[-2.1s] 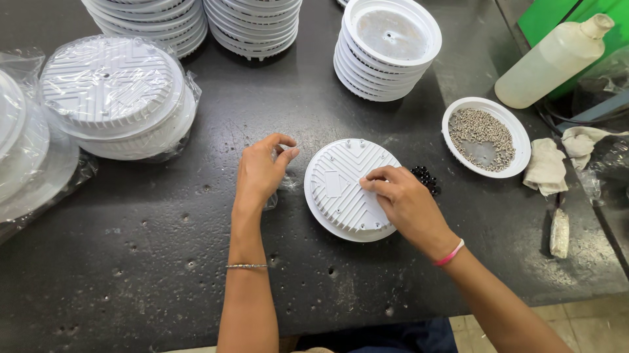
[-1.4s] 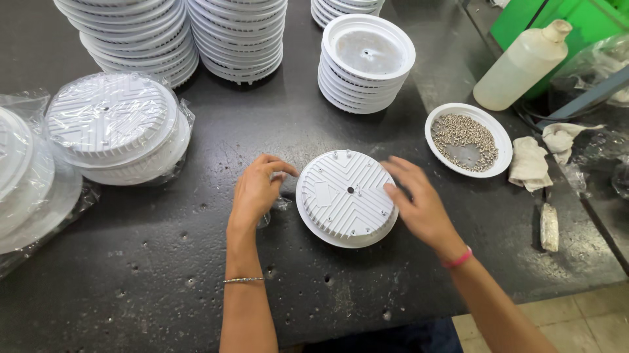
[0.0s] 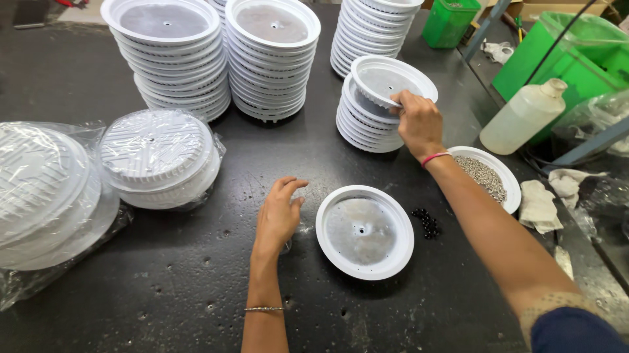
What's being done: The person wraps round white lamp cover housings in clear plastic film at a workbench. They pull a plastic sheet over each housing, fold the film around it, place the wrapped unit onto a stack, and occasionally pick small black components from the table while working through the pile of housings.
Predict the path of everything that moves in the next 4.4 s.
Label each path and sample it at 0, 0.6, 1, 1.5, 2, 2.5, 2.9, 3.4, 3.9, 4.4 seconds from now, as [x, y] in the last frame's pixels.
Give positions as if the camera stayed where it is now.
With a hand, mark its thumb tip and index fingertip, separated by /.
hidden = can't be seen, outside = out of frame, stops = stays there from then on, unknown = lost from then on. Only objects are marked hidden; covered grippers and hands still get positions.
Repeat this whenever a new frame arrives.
round white lamp housing: [393, 84] [385, 96] [382, 100] stops
round white lamp housing: [364, 231] [364, 231] [364, 231] [371, 216] [358, 237] [345, 251] stops
small black grommet: hidden hidden hidden hidden hidden hidden hidden hidden [412, 230] [363, 242]
left hand: [301, 199]/[304, 182] [302, 202]/[303, 186] [296, 201]/[298, 186] [291, 183]/[287, 180] [316, 188]/[330, 200] [325, 202]/[327, 209] stops
right hand: [402, 107]/[394, 101] [379, 124]/[383, 116] [374, 219]/[371, 197] [382, 251]/[377, 227] [416, 230]/[400, 227] [437, 227]/[435, 217] [414, 221]/[414, 216] [408, 241]/[409, 232] [415, 236]/[414, 228] [370, 248]/[369, 239]

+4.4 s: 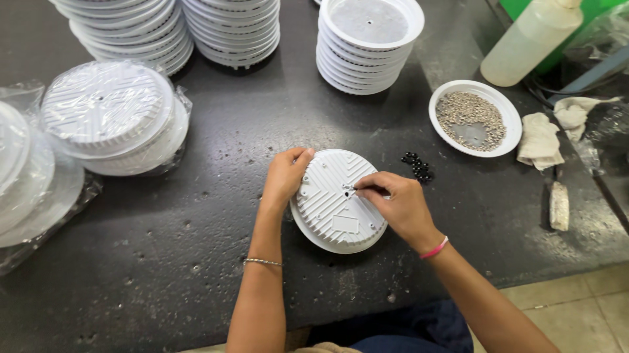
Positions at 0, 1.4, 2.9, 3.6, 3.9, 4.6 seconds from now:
round white lamp housing: [341, 199] [342, 198] [342, 198] [339, 200] [338, 192] [369, 3]
small black grommet: [354, 189] [344, 189] [346, 192] [343, 194] [342, 194] hidden
left hand: [311, 151]/[312, 156] [312, 150]/[313, 155] [312, 150]/[311, 154] [310, 152]/[310, 155] [308, 145]/[313, 143] [264, 131]/[246, 119]
right hand: [361, 195]/[360, 186] [350, 196]/[346, 187] [362, 206]/[348, 192] [362, 208]/[348, 198] [395, 171]/[390, 149] [404, 43]/[401, 25]

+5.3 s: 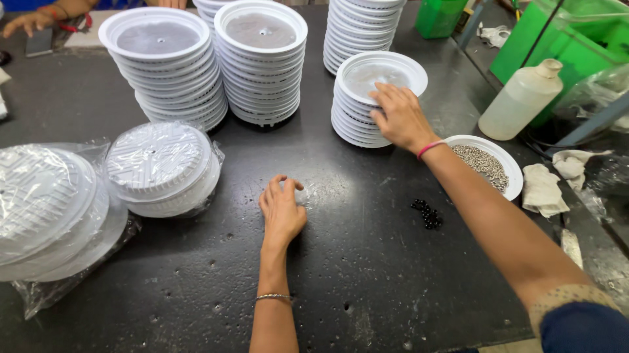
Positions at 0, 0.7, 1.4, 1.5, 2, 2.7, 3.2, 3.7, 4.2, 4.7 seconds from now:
crumpled clear plastic film: [299, 200] [297, 204] outside hidden hidden hidden hidden hidden hidden hidden
round white lamp housing: [158, 161] [158, 161] [158, 161] [158, 161] [158, 161] [174, 157] [186, 163] [197, 177] [209, 184] [272, 222]
round white lamp housing: hidden hidden hidden hidden hidden hidden hidden hidden [216, 195] [270, 228]
clear plastic wrapper: [160, 164] [160, 164] [160, 164] [160, 164] [160, 164] [177, 160] [191, 167] [204, 181] [223, 188] [285, 225]
plastic-wrapped pair of white housings: [169, 189] [169, 189] [169, 189] [169, 189] [169, 189] [196, 185] [210, 193] [220, 200] stops
left hand: [294, 209]/[298, 187] [279, 212]/[288, 181] outside outside outside [171, 194]/[158, 203] [201, 198]/[202, 200] [154, 179]/[148, 190] [168, 188]/[143, 177] [229, 216]/[216, 196]
right hand: [372, 112]/[372, 94] [379, 203]/[376, 194] [377, 200]/[378, 200] [376, 201]/[376, 201] [371, 208]/[368, 205] [373, 203]/[369, 198] [368, 207]/[363, 204] [368, 211]/[362, 208] stops

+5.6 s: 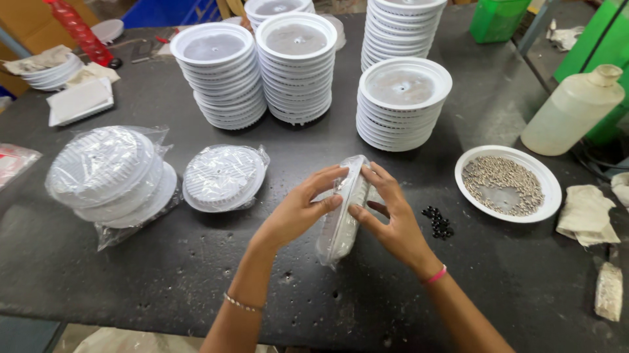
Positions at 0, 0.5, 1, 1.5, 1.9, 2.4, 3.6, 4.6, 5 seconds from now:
round white lamp housing: [335, 208] [333, 213] [315, 210] [319, 210] [302, 222] [360, 206] stops
round white lamp housing: [351, 212] [349, 213] [336, 210] [338, 212] [318, 227] [327, 231] stops
clear plastic wrapper: [342, 211] [340, 214] [330, 210] [330, 209] [332, 216] [339, 240] [348, 235] [192, 267] outside
left hand: [341, 199]/[347, 172] [336, 199]/[334, 193] [292, 192]/[294, 195] [295, 179]/[295, 181] [295, 179]/[298, 181] [357, 212]/[353, 210] [290, 211]/[290, 209] [214, 279]/[193, 258] outside
right hand: [354, 210]/[363, 167] [352, 208]/[353, 199] [374, 199]/[371, 201] [362, 187]/[362, 184] [389, 205]/[395, 201] [384, 237]/[365, 246] [410, 227]/[405, 228] [361, 240]/[363, 228] [302, 312]/[295, 304]

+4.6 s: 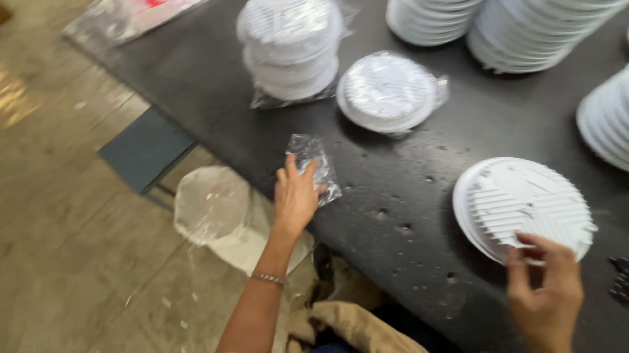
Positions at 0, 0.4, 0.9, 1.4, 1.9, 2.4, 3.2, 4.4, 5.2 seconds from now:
clear plastic wrapper: [313, 169] [211, 199] hidden hidden hidden hidden hidden hidden hidden
white woven sack: [234, 218] [234, 218] [232, 213] [237, 239] [228, 255] [239, 300] [260, 287] [209, 239] [227, 209]
left hand: [325, 189]/[316, 160] [207, 197]/[211, 188] [248, 189]/[212, 188] [264, 245]/[264, 241] [287, 279]/[286, 279] [289, 290]/[272, 287] [288, 212]/[302, 200] [224, 218]/[225, 212] [247, 237]/[234, 211]
right hand: [510, 248]/[522, 238] [398, 271]/[395, 260] [393, 271]/[388, 261] [390, 271]/[386, 261] [325, 281]/[321, 259] [323, 267]/[317, 254] [320, 301]/[316, 285] [353, 292]/[346, 280] [357, 289]/[350, 277]

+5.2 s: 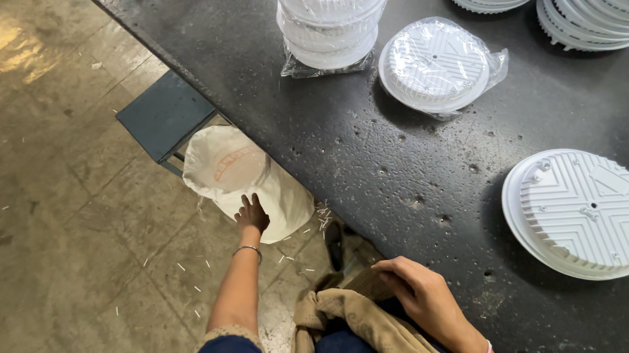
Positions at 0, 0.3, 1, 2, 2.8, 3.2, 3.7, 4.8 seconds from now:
round white lamp housing: [581, 211] [581, 211] [581, 211] [579, 235] [588, 228] [579, 224] stops
round white lamp housing: [573, 219] [573, 219] [573, 219] [572, 239] [578, 231] [570, 228] stops
small black grommet: hidden hidden hidden hidden outside [586, 228] stops
left hand: [266, 213]/[253, 186] [233, 160]/[209, 139] [500, 161]/[505, 139] [541, 171]/[553, 173] [542, 160]/[546, 156] [544, 163]/[547, 157] [543, 161]/[545, 154] [538, 160]/[540, 152]
right hand: [385, 280]/[378, 267] [390, 294]/[383, 284] [568, 299]/[563, 284] [621, 331]/[610, 314] outside [592, 236]/[599, 227] [586, 237]/[594, 229] [582, 247]/[584, 231]

